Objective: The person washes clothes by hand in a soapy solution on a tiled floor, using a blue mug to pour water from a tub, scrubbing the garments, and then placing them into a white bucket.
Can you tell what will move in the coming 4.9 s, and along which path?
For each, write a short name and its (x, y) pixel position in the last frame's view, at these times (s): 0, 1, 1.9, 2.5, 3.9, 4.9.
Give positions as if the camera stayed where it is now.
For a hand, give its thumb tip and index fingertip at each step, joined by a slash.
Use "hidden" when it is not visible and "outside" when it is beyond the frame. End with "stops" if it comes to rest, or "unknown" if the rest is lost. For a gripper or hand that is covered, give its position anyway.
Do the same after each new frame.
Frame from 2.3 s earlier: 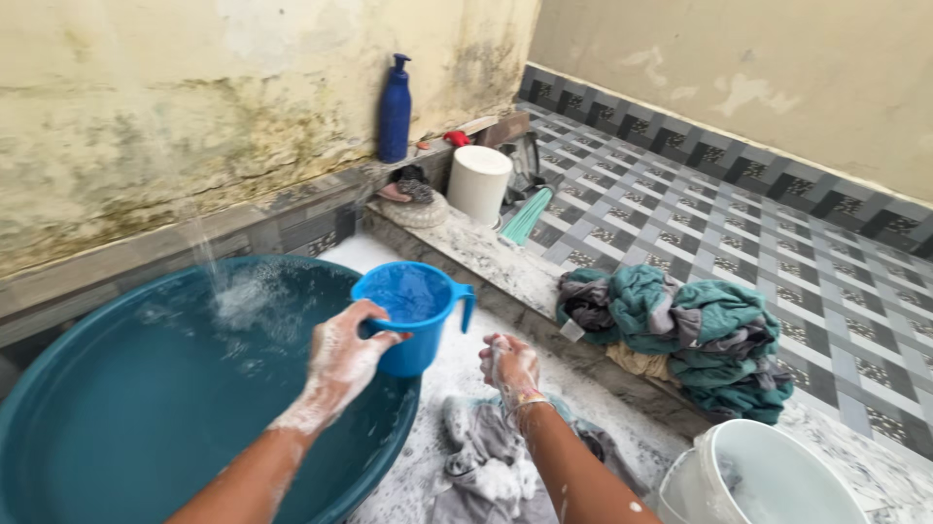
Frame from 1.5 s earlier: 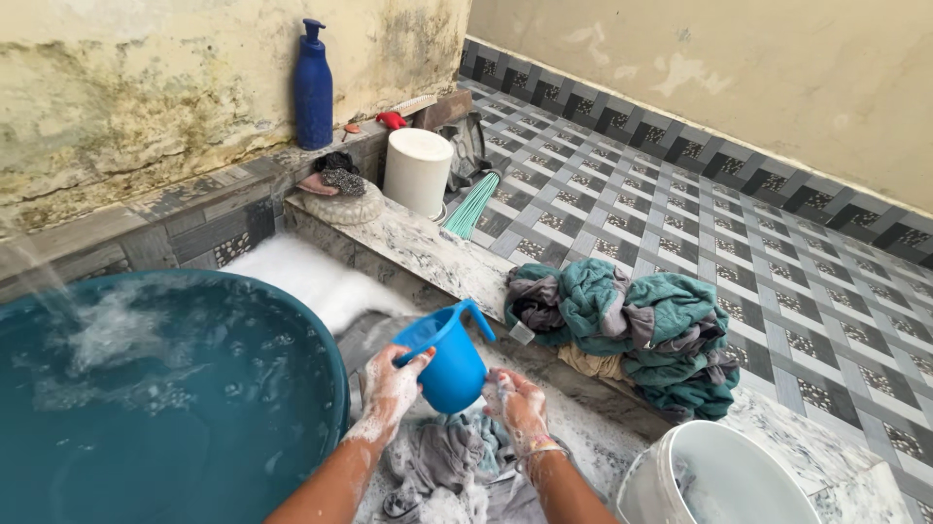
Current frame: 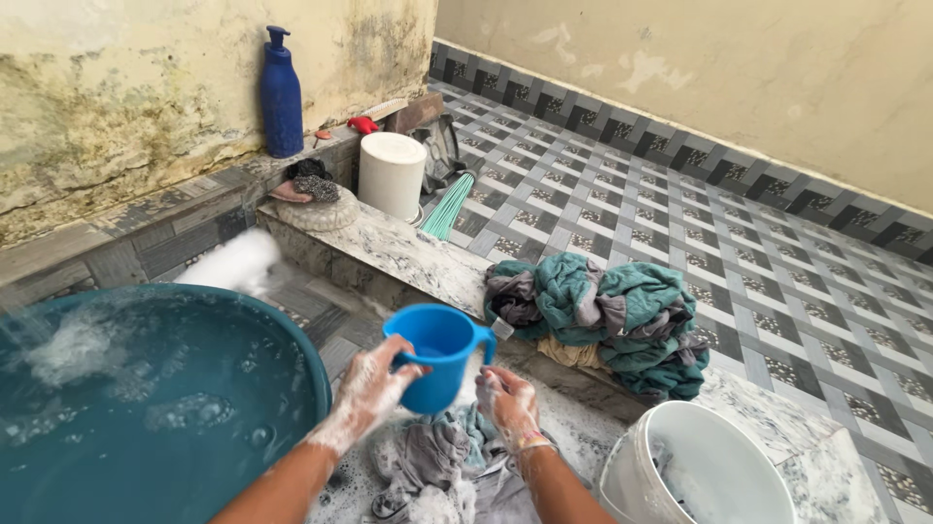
blue plastic mug: (432, 357) (359, 305) (91, 404) (180, 404) (382, 429) (424, 472)
left hand: (414, 366)/(417, 355) (337, 311)/(334, 311) (83, 448)/(115, 425) (153, 452)/(144, 435) (351, 465)/(350, 455) (444, 477)/(441, 466)
right hand: (488, 372)/(481, 370) (460, 353)/(451, 351) (296, 392)/(285, 396) (302, 367)/(296, 366) (424, 417)/(436, 434) (469, 457)/(469, 468)

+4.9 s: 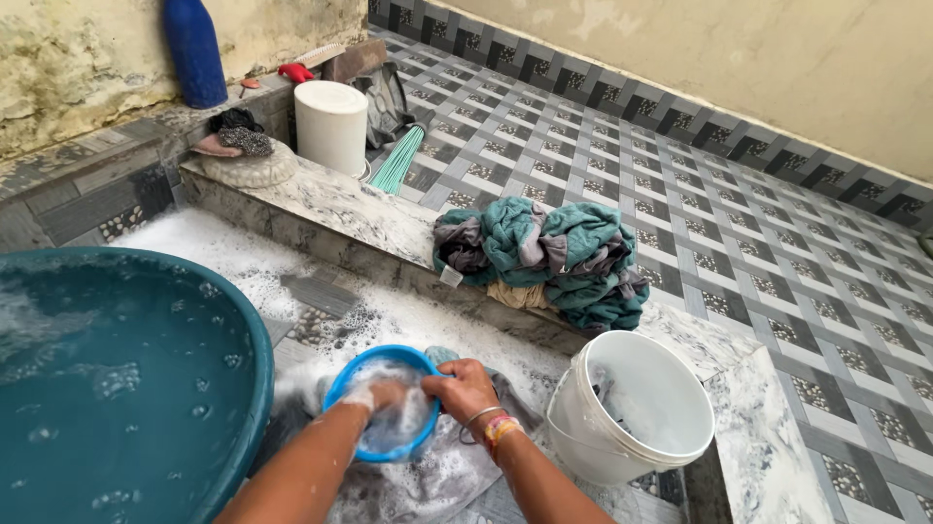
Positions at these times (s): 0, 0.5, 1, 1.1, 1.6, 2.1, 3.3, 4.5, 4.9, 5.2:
blue plastic mug: (382, 403) (364, 447) (351, 492) (347, 466) (350, 379) (294, 345) outside hidden hidden hidden
left hand: (406, 412)/(403, 403) (363, 429)/(351, 435) (285, 493)/(284, 455) (287, 493)/(281, 446) (304, 460)/(293, 404) (308, 422)/(275, 349) outside unknown
right hand: (425, 386)/(425, 397) (388, 408)/(399, 420) (332, 456)/(358, 452) (330, 449)/(358, 438) (338, 407)/(360, 393) (289, 335)/(328, 335) outside outside outside outside

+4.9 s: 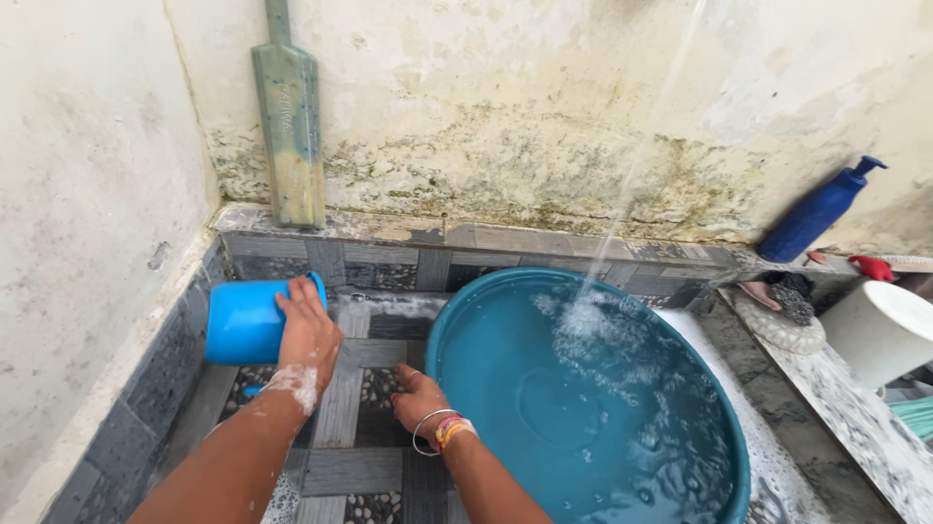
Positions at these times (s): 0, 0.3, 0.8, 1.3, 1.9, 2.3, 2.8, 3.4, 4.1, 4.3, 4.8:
blue plastic mug: (262, 322) (344, 287) (545, 353) (577, 406) (565, 326) (361, 316) (294, 375) (325, 345) (418, 295) (494, 319) (562, 377)
left hand: (320, 337)/(307, 308) (390, 309)/(385, 292) (543, 393)/(547, 382) (571, 442)/(583, 421) (579, 351)/(543, 341) (382, 323)/(345, 329) (283, 339)/(248, 370) (282, 316)/(282, 361) (381, 271)/(384, 306) (500, 323)/(468, 308) (559, 400)/(561, 394)
right hand: (396, 398)/(400, 367) (442, 371)/(437, 350) (597, 430)/(607, 410) (623, 462)/(635, 442) (595, 360)/(591, 345) (429, 324)/(427, 323) (358, 358)/(360, 363) (378, 345)/(387, 335) (463, 337)/(473, 323) (510, 371)/(523, 358) (592, 461)/(611, 433)

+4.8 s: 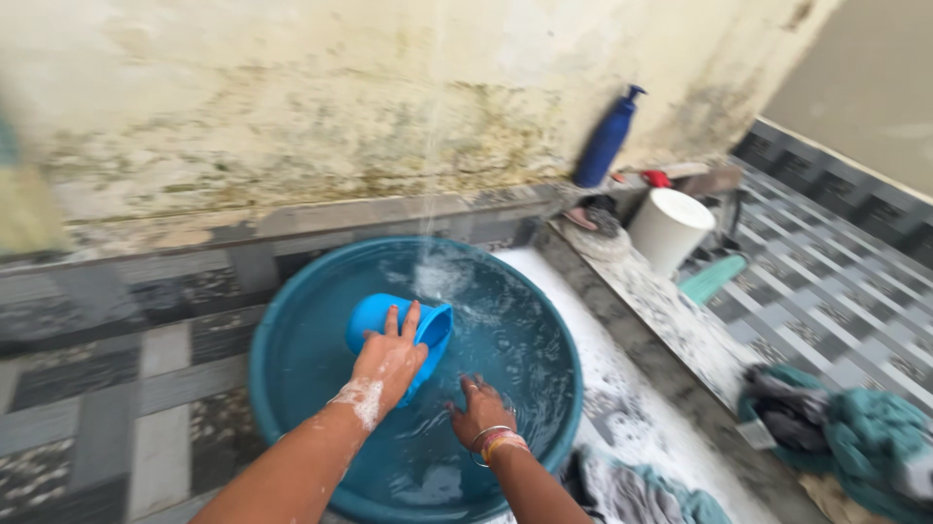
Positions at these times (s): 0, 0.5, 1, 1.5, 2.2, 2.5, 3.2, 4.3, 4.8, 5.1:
blue plastic mug: (399, 336) (463, 344) (585, 345) (788, 513) outside (786, 493) (694, 447) (659, 358) (558, 303) (473, 318)
left hand: (402, 360)/(402, 354) (461, 385)/(448, 358) (599, 375)/(565, 356) outside/(759, 501) outside (801, 522)/(762, 491) (688, 419)/(658, 425) (625, 340)/(621, 365) (549, 333)/(541, 313) (476, 343)/(486, 334)
right hand: (448, 406)/(463, 373) (492, 387)/(506, 379) (648, 371)/(610, 375) outside outside outside (764, 478)/(742, 465) (789, 486)/(743, 479) (625, 406)/(616, 403) (530, 438)/(545, 398)

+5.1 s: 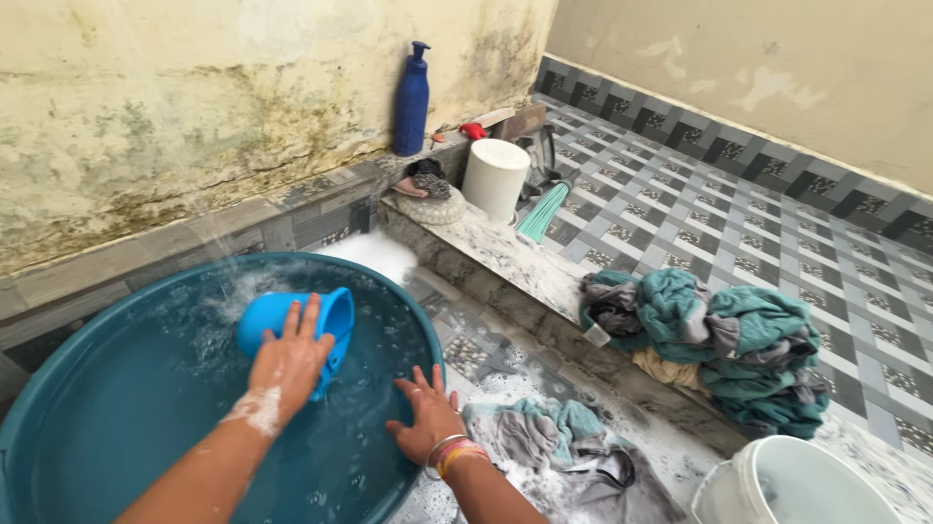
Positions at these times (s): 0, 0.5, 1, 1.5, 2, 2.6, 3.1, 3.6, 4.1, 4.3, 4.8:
blue plastic mug: (297, 332) (357, 362) (403, 307) (522, 370) (537, 317) (547, 364) (491, 249) (431, 257) (297, 327) (309, 337) (335, 368)
left hand: (310, 355)/(318, 342) (349, 391)/(350, 365) (410, 328)/(383, 316) (524, 361)/(500, 353) (526, 297)/(505, 300) (540, 340)/(519, 340) (454, 244)/(460, 262) (427, 260)/(408, 263) (307, 355)/(315, 339) (311, 360)/(320, 355) (325, 400)/(334, 385)
right hand: (391, 427)/(398, 381) (410, 419)/(400, 376) (452, 394)/(462, 356) (554, 417)/(561, 375) (566, 375)/(576, 337) (579, 384)/(586, 353) (571, 387)/(580, 364) (507, 363)/(511, 340) (404, 402)/(398, 376) stops

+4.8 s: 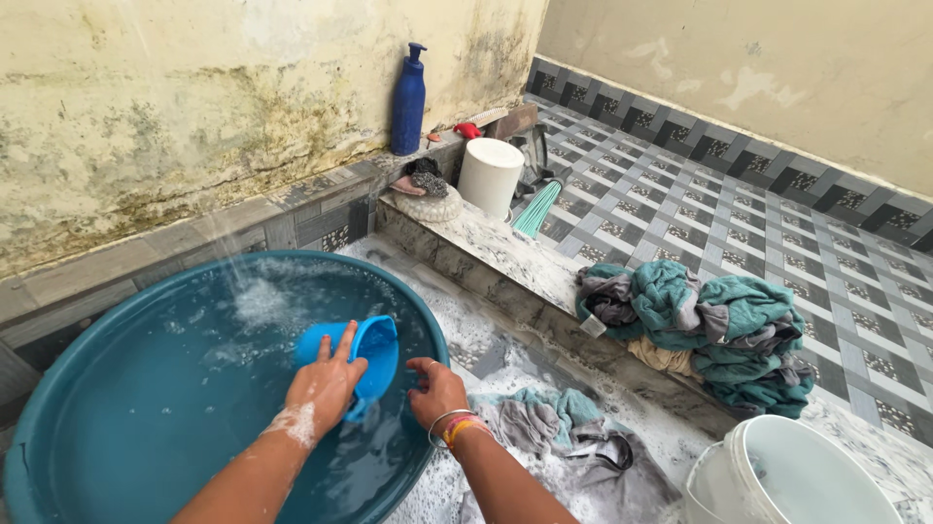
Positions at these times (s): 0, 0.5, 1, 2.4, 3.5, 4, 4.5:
blue plastic mug: (351, 358) (364, 342) (482, 312) (625, 483) outside outside outside
soapy grey and light teal garment: (561, 451) (561, 451) (561, 451) (554, 442) (580, 458) (574, 450) (570, 429)
left hand: (342, 388)/(350, 373) (369, 361)/(349, 351) (499, 340)/(474, 326) (570, 483)/(588, 443) (685, 505)/(681, 481) (571, 451)/(577, 433) (582, 421)/(562, 399)
right hand: (413, 390)/(409, 362) (442, 387)/(440, 345) (528, 380)/(524, 369) (664, 471)/(685, 482) outside (608, 471)/(617, 457) (531, 472)/(572, 428)

